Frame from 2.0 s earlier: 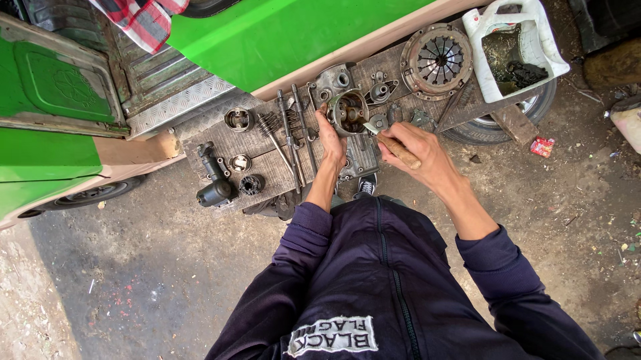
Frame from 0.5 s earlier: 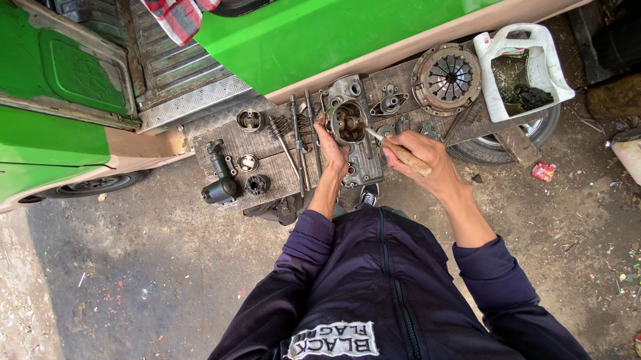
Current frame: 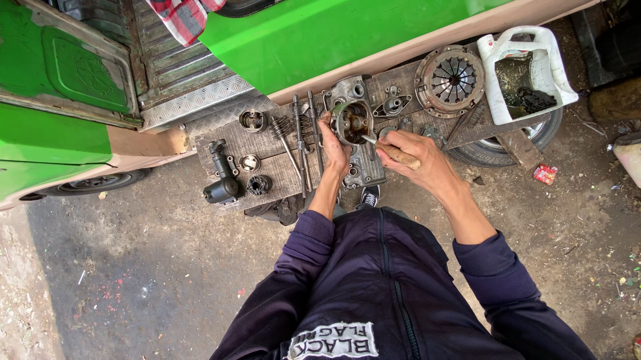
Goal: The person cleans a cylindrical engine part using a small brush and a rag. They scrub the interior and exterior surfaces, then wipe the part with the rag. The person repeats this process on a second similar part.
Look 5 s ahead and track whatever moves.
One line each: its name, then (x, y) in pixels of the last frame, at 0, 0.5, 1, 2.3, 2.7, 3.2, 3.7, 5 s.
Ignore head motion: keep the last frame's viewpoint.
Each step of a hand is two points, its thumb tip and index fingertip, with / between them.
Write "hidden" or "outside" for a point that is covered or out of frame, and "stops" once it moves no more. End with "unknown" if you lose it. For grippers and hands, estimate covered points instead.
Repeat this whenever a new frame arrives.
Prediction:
small wooden-handled brush: (391, 152) (390, 146) (390, 143) (382, 145) (386, 146) (385, 158) (391, 161) (370, 162)
left hand: (319, 121)/(332, 110) (319, 122)/(334, 112) (320, 121)/(335, 114) (309, 124)/(324, 112) (317, 125)/(331, 117) (319, 126)/(334, 118) (316, 123)/(335, 113) (312, 118)/(356, 110)
right hand: (377, 156)/(386, 148) (381, 151)/(387, 143) (381, 148)/(388, 142) (368, 147)/(376, 149) (370, 147)/(374, 153) (372, 152)/(379, 156) (379, 151)/(384, 160) (357, 156)/(361, 158)

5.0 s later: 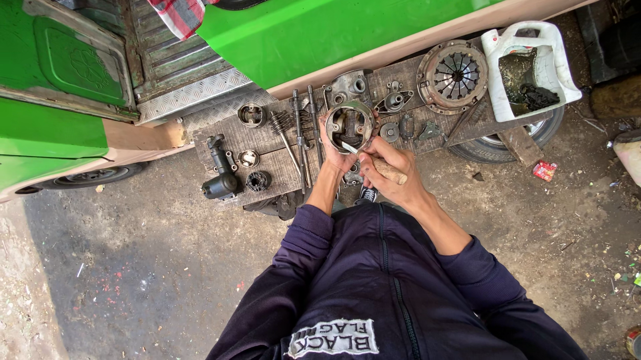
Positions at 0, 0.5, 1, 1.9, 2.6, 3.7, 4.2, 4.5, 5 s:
small wooden-handled brush: (376, 163) (384, 163) (375, 158) (382, 148) (368, 167) (391, 135) (393, 129) (390, 130) (388, 135)
left hand: (316, 116)/(361, 108) (323, 111)/(363, 110) (318, 113)/(359, 110) (313, 121)/(331, 110) (313, 124)/(328, 111) (325, 122)/(351, 112) (325, 123)/(344, 112) (323, 121)/(344, 110) (320, 121)/(338, 110)
right hand: (363, 156)/(366, 159) (369, 169)/(373, 163) (363, 160)/(369, 161) (369, 145)/(374, 152) (361, 158)/(366, 162) (376, 141)/(381, 145) (378, 138)/(381, 140) (374, 140)/(379, 143) (372, 143)/(379, 147)

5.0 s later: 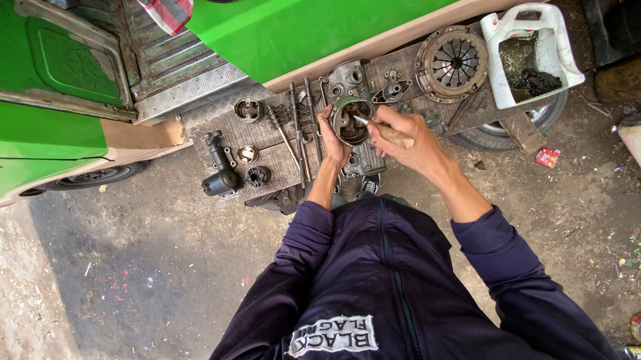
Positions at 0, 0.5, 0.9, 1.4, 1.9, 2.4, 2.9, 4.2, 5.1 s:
metal engine piston: (353, 120) (354, 124) (349, 126) (350, 123) (351, 121) (346, 123) (356, 125) (367, 124) (367, 122)
small wooden-handled brush: (385, 131) (389, 125) (382, 131) (377, 133) (379, 128) (379, 125) (392, 123) (407, 138) (408, 139)
left hand: (317, 118)/(336, 107) (321, 119)/(352, 110) (317, 118)/(356, 114) (318, 118)/(349, 109) (318, 112)/(350, 106) (318, 113)/(358, 110) (327, 114)/(368, 115) (336, 118)/(346, 112) (337, 117)/(346, 112)
right hand: (368, 140)/(375, 143) (374, 124)/(378, 130) (366, 133)/(368, 128) (363, 136)/(365, 131) (366, 133)/(369, 125) (365, 126)/(367, 119) (374, 123)/(374, 119) (393, 132)/(390, 128) (393, 134)/(390, 126)

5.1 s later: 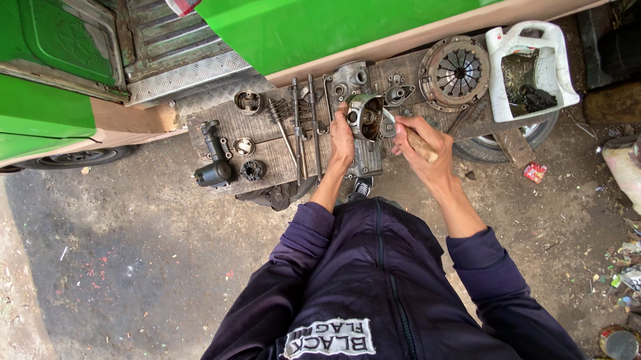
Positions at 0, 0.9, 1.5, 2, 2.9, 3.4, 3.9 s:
metal engine piston: (366, 117) (355, 114) (353, 113) (355, 116) stops
small wooden-handled brush: (411, 136) (410, 141) (405, 140) (409, 137) (404, 131) (402, 126) (398, 132)
left hand: (336, 110)/(344, 105) (324, 114)/(332, 104) (319, 117)/(330, 106) stops

